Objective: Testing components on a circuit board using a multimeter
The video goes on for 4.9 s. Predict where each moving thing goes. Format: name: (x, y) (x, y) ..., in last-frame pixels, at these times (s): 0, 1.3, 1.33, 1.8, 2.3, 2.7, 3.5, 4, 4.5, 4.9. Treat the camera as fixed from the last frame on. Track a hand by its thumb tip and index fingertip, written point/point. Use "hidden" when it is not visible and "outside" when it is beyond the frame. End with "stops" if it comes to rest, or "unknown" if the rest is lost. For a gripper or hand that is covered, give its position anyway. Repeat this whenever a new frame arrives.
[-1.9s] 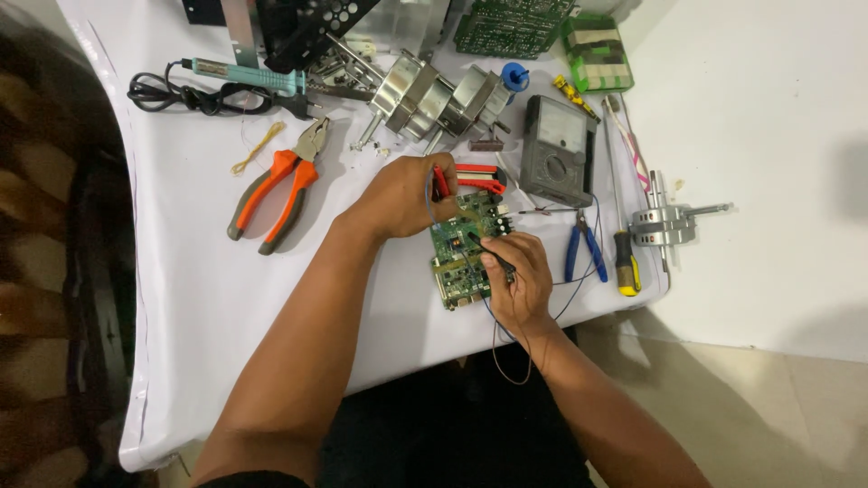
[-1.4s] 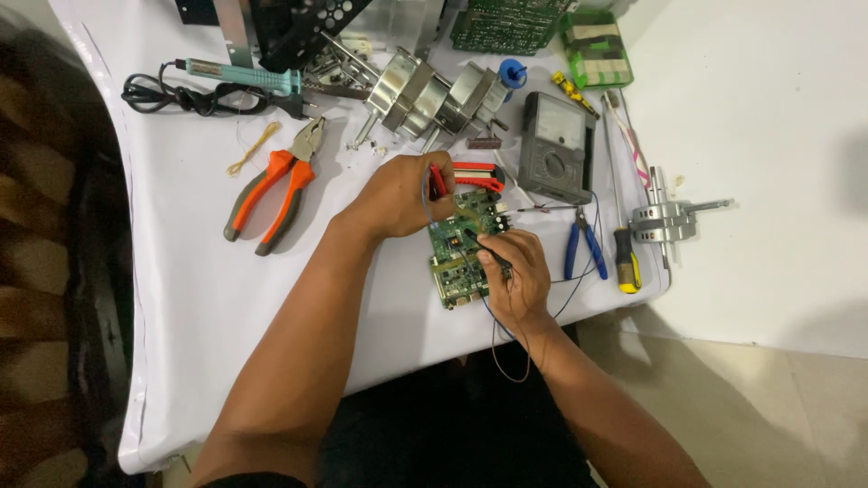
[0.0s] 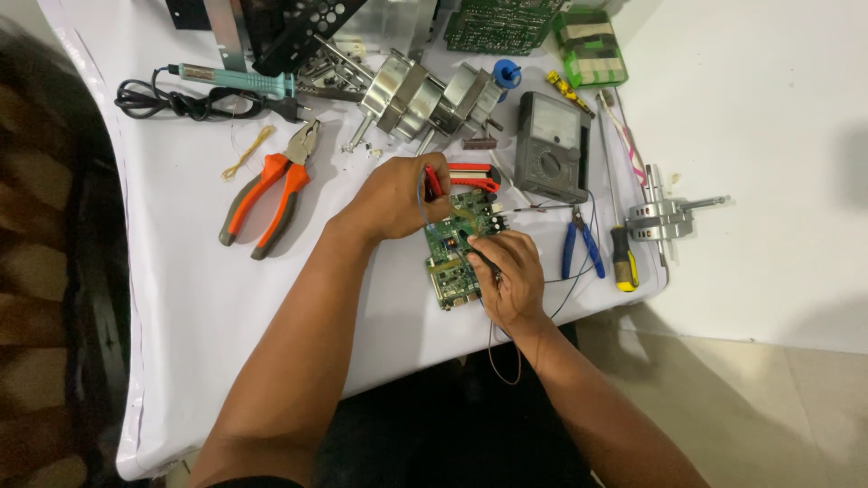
black multimeter probe: (484, 256) (486, 255) (486, 255) (486, 257) (486, 257) (507, 244) stops
right hand: (471, 255)/(470, 239) (473, 251)/(470, 238) (473, 252)/(470, 238) (473, 253)/(469, 237) (470, 252)/(470, 237) (497, 240)/(494, 227) (497, 236)/(490, 226) (493, 241)/(490, 228) (504, 233)/(497, 227) (499, 236)/(492, 228)

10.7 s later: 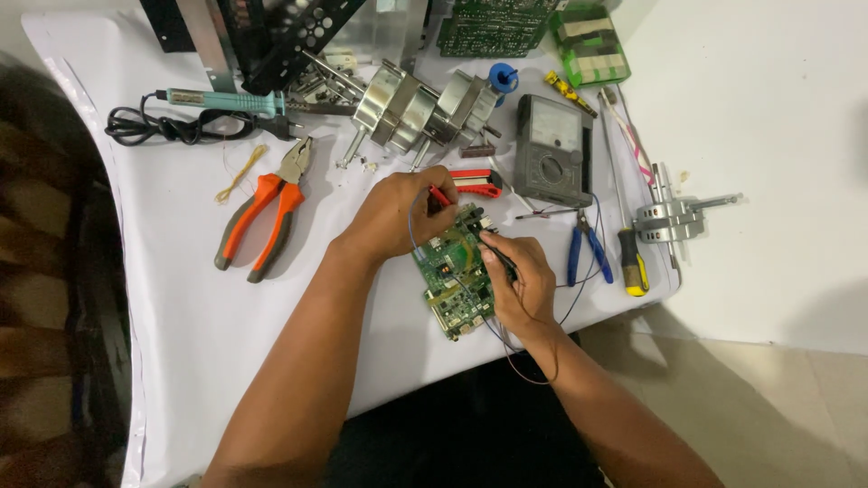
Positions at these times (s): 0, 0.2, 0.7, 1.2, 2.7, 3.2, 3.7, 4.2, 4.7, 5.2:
black multimeter probe: (498, 253) (499, 252) (501, 253) (497, 254) (518, 260) stops
right hand: (487, 252)/(484, 233) (489, 250)/(485, 232) (492, 253)/(490, 232) (487, 251)/(483, 228) (504, 252)/(499, 244) (504, 249)/(501, 239) (505, 252)/(500, 244) (503, 252)/(497, 247) (508, 247)/(501, 240) (508, 247)/(501, 239)

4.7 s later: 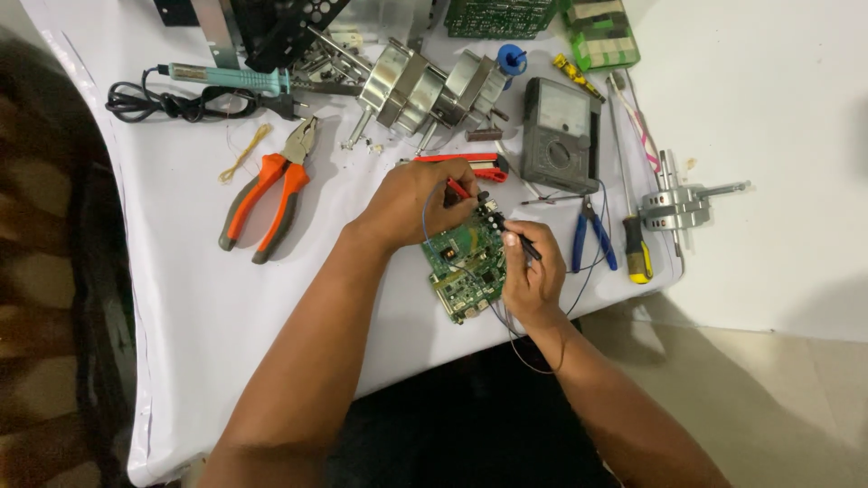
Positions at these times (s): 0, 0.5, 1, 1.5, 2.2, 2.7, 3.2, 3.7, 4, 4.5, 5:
black multimeter probe: (523, 243) (524, 244) (525, 244) (525, 243) (525, 244) (523, 243) (525, 244) (523, 243) (525, 245) (537, 238) (542, 251)
right hand: (513, 232)/(507, 225) (514, 231)/(506, 224) (514, 232)/(506, 224) (512, 231)/(507, 225) (516, 231)/(507, 222) (512, 231)/(507, 222) (511, 232)/(504, 223) (511, 232)/(505, 223) (511, 233)/(506, 224) (532, 229)/(522, 225) (525, 238)/(519, 240)

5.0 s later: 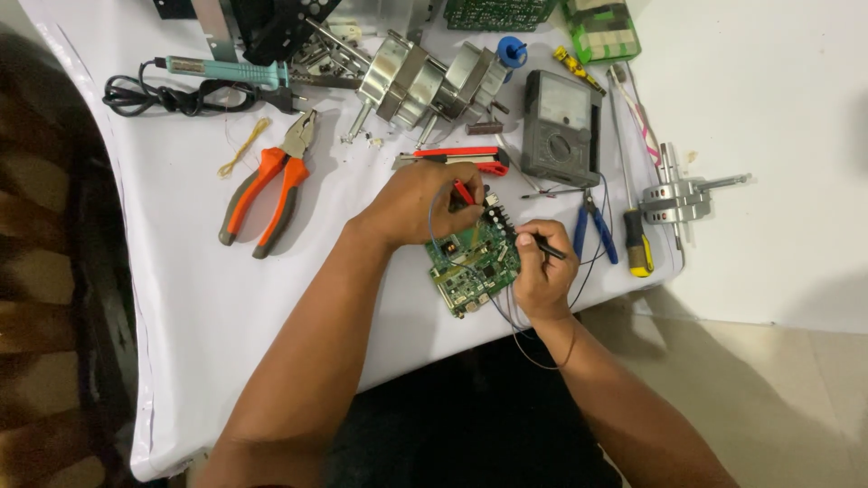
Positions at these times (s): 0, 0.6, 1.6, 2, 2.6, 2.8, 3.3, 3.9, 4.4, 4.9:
black multimeter probe: (542, 245) (525, 250) (521, 249) (520, 250) (527, 253) (554, 237) (552, 244) (544, 243) (544, 243) (552, 246)
left hand: (479, 214)/(476, 198) (475, 216)/(473, 202) (477, 216)/(472, 203) (478, 215)/(473, 202) (477, 214)/(473, 202) (476, 216)/(473, 201) (484, 214)/(483, 199) (485, 210)/(484, 194) (486, 210)/(483, 196) (496, 216)/(494, 196)
right hand: (525, 233)/(519, 234) (508, 234)/(501, 235) (504, 235)/(498, 234) (503, 234)/(497, 235) (507, 237)/(501, 238) (551, 228)/(536, 230) (530, 239)/(528, 239) (525, 229)/(522, 229) (525, 231)/(520, 231) (534, 238)/(529, 239)

